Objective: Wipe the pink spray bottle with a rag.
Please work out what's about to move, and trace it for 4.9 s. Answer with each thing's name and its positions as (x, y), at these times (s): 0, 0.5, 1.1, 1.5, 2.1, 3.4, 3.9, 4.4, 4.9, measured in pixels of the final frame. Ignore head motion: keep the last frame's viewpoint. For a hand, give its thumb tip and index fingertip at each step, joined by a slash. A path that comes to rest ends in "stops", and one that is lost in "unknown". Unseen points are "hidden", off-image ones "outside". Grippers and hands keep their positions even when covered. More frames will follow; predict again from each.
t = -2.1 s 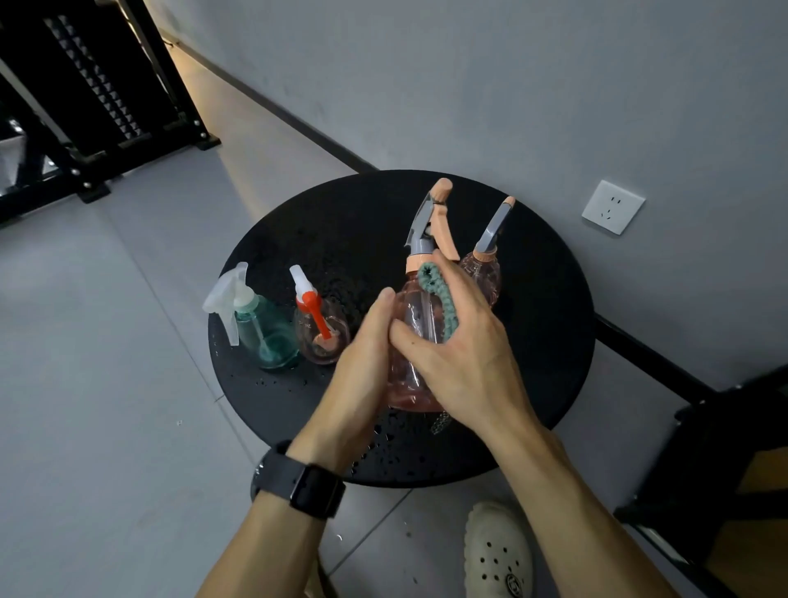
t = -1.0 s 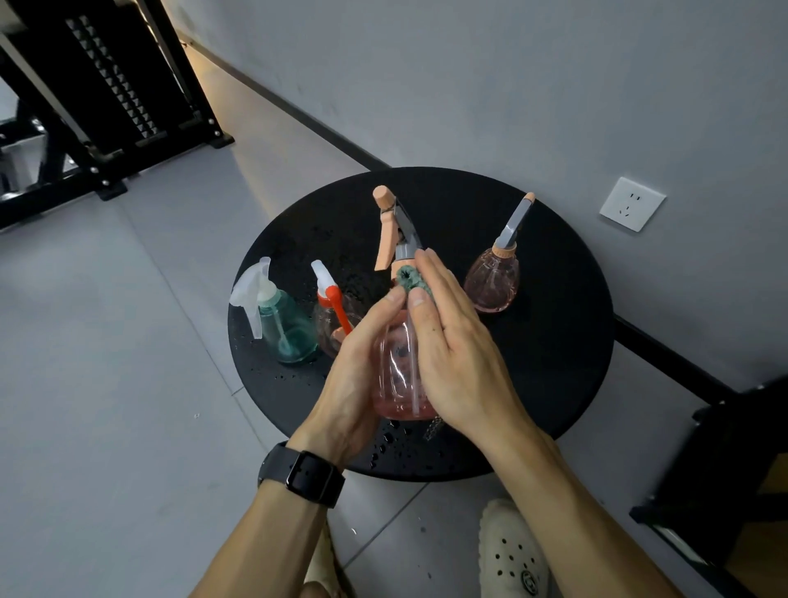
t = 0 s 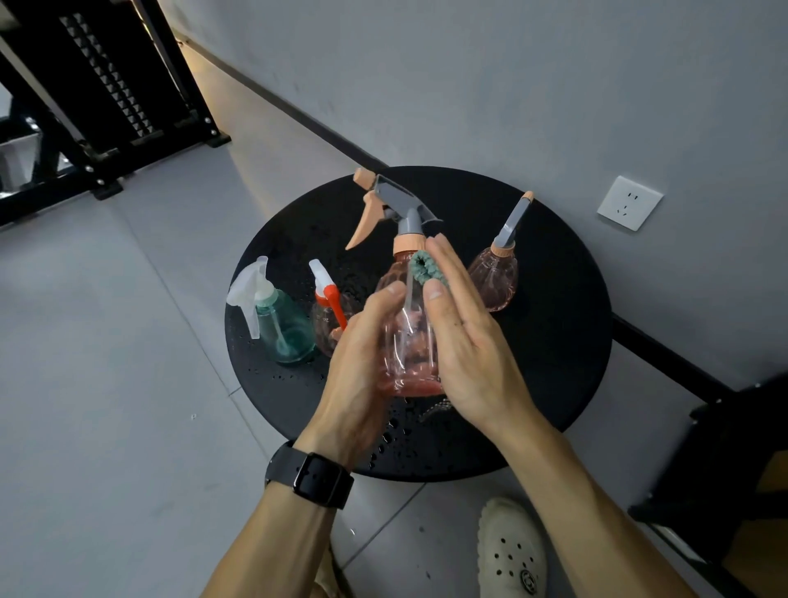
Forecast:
pink spray bottle: (411, 308) (405, 312) (398, 310) (415, 317) (397, 306) (420, 311) (400, 316) (389, 315) (387, 311)
green knitted rag: (426, 268) (423, 268) (419, 273) (433, 265) (423, 271) (438, 262) (407, 279) (397, 285) (394, 282)
left hand: (409, 286)/(442, 293) (407, 284)/(426, 296) (406, 281)/(398, 288) (428, 291)/(417, 309) (400, 278)/(393, 284) (404, 289)/(433, 299) (397, 288)/(433, 312) (385, 283)/(410, 326) (375, 275)/(416, 281)
right hand: (432, 280)/(426, 228) (429, 282)/(431, 231) (423, 288)/(423, 240) (439, 277)/(436, 232) (429, 282)/(428, 237) (446, 272)/(444, 224) (411, 292)/(418, 233) (402, 296)/(410, 238) (400, 297)/(406, 237)

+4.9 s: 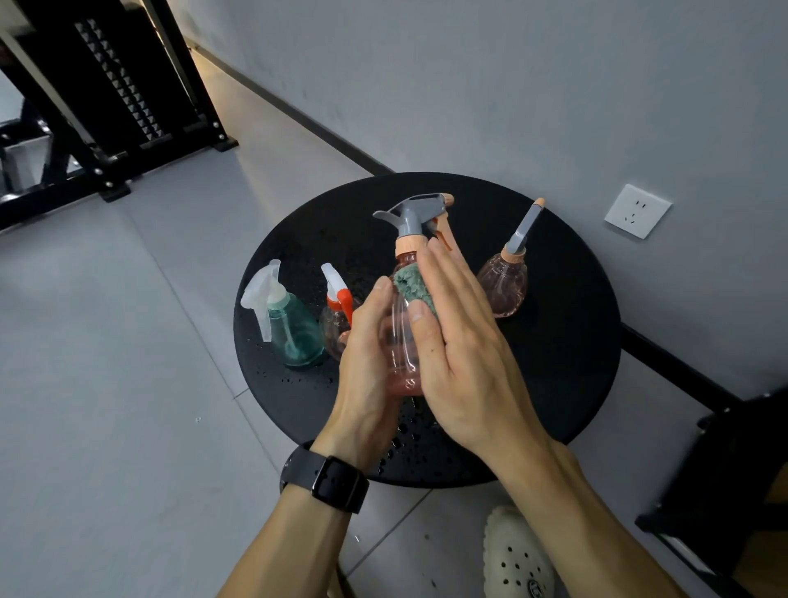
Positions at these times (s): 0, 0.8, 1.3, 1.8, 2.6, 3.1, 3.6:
pink spray bottle: (403, 316) (404, 322) (394, 315) (414, 322) (412, 327) (401, 312) (435, 318)
green knitted rag: (412, 286) (411, 280) (401, 289) (417, 282) (415, 288) (416, 283) (447, 267)
left hand: (392, 279)/(431, 286) (404, 283)/(452, 290) (392, 274)/(422, 271) (407, 279)/(466, 300) (412, 284)/(449, 310) (391, 274)/(434, 281) (433, 291)/(465, 298)
right hand: (419, 301)/(423, 242) (418, 291)/(415, 238) (411, 301)/(406, 249) (433, 286)/(411, 246) (429, 293)/(413, 248) (430, 295)/(415, 243) (457, 275)/(440, 229)

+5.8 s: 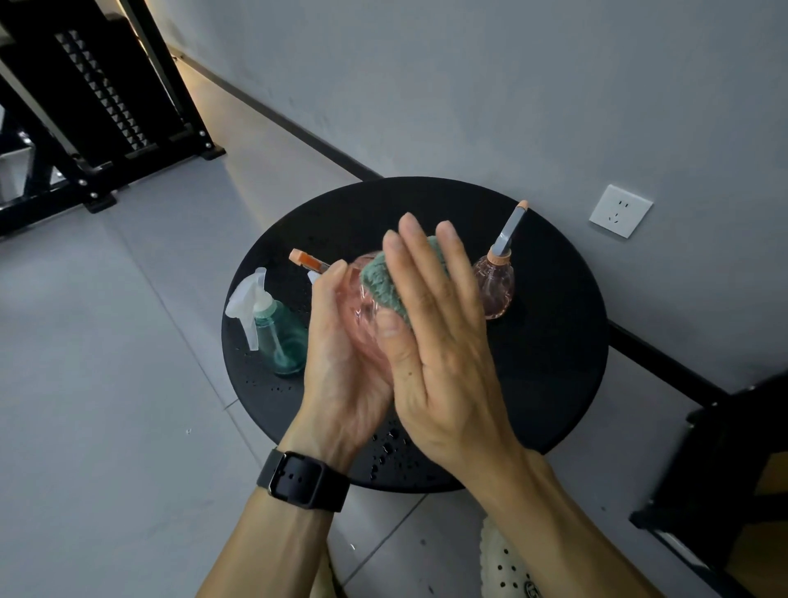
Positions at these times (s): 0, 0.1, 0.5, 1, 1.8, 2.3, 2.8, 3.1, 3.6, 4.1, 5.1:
pink spray bottle: hidden hidden hidden (422, 348) (405, 361) (437, 373) (425, 342) (407, 339) (396, 333) (399, 331) (438, 381)
green knitted rag: hidden hidden hidden (475, 255) (419, 283) (457, 262) (468, 255) (423, 276) (445, 272) (458, 254) (443, 289)

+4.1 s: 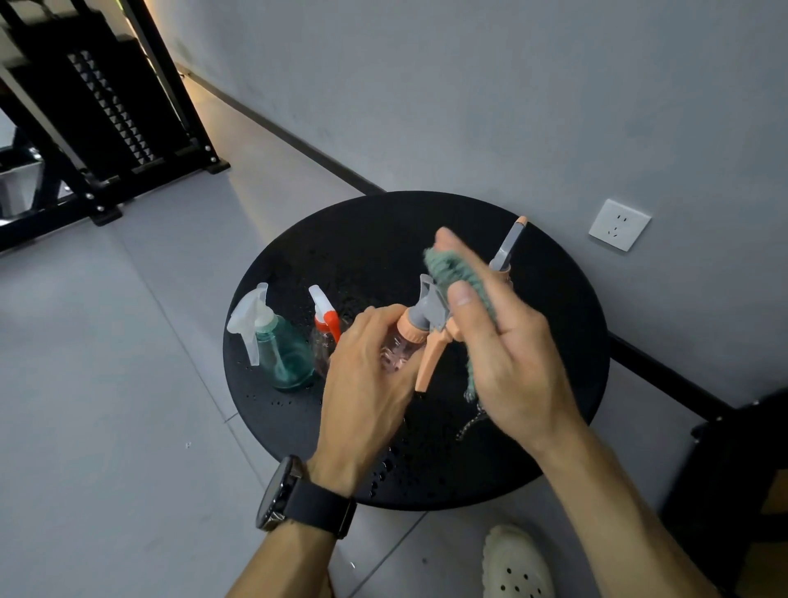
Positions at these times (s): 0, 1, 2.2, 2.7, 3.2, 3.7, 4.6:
pink spray bottle: (399, 348) (437, 399) (415, 368) (396, 367) (404, 364) (395, 378) (405, 386)
green knitted rag: (456, 274) (442, 307) (453, 294) (393, 323) (413, 313) (394, 337) (405, 319)
left hand: (443, 337)/(425, 325) (453, 361)/(457, 344) (408, 318)/(418, 295) (386, 305)/(402, 297) (405, 305)/(417, 310) (386, 298)/(421, 325) (409, 319)/(453, 334)
right hand: (454, 287)/(445, 231) (463, 348)/(416, 270) (450, 327)/(450, 238) (428, 351)/(399, 275) (437, 334)/(420, 264) (420, 350)/(389, 291) (440, 340)/(404, 275)

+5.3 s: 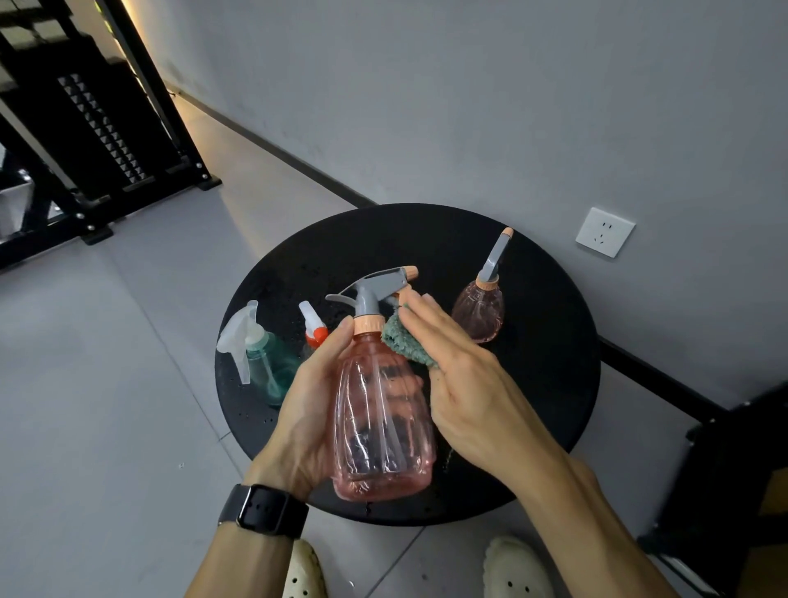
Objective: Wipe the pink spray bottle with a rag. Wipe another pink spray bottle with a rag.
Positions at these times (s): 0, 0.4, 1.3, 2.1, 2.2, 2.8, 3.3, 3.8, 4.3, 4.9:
pink spray bottle: (378, 388) (378, 380) (397, 351) (398, 356) (398, 355) (397, 345) (392, 341) (401, 338) stops
pink spray bottle: (480, 302) (480, 302) (480, 302) (480, 302) (480, 302) (480, 302) (480, 302) (480, 302) (480, 302) (498, 306)
green knitted rag: (404, 340) (432, 347) (473, 324) (479, 325) (478, 325) (470, 327) (464, 329) (508, 330) (563, 321) (549, 313)
left hand: (363, 318)/(411, 329) (373, 320)/(392, 334) (405, 317)/(396, 308) (398, 331)/(392, 319) (395, 329)/(388, 316) (399, 327)/(362, 301) (417, 358)/(352, 313) (467, 368)/(414, 302) (509, 307)/(483, 284) (507, 281)/(498, 284)
right hand: (435, 359)/(403, 295) (465, 366)/(437, 302) (503, 345)/(485, 281) (509, 345)/(493, 281) (507, 348)/(490, 281) (499, 349)/(480, 285) (495, 348)/(478, 285) (537, 351)/(524, 285) (588, 344)/(583, 280) (571, 337)/(571, 272)

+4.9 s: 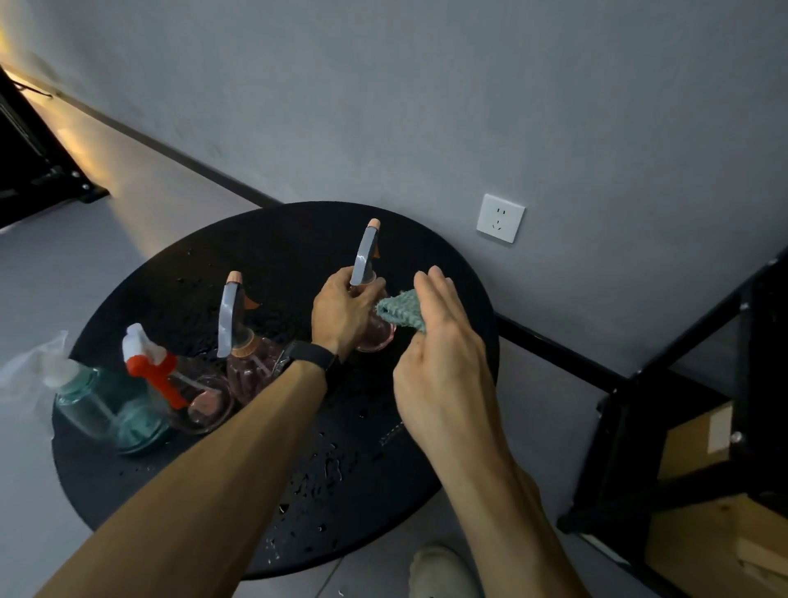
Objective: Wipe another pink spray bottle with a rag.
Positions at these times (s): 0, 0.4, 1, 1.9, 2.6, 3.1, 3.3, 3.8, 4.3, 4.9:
pink spray bottle: (371, 306) (338, 335) (242, 385) (165, 367) (198, 366) (195, 382) (189, 382) (203, 391) (195, 369) (200, 362)
green knitted rag: (401, 309) (386, 288) (224, 368) (159, 359) (182, 341) (164, 361) (175, 356) (198, 322) (179, 331) (200, 314)
left hand: (382, 277)/(374, 281) (340, 276)/(332, 286) (233, 284)/(284, 303) (188, 333)/(214, 362) (229, 349)/(248, 382) (166, 324)/(255, 323) (186, 328)/(251, 331) (201, 339)/(259, 325) (180, 335)/(238, 321) (185, 336)/(242, 328)
right hand: (425, 334)/(421, 261) (410, 315)/(401, 231) (191, 438)/(220, 296) (162, 389)/(179, 295) (188, 362)/(206, 281) (164, 386)/(184, 299) (172, 382)/(196, 296) (201, 345)/(214, 271) (184, 355)/(197, 269) (204, 336)/(213, 260)

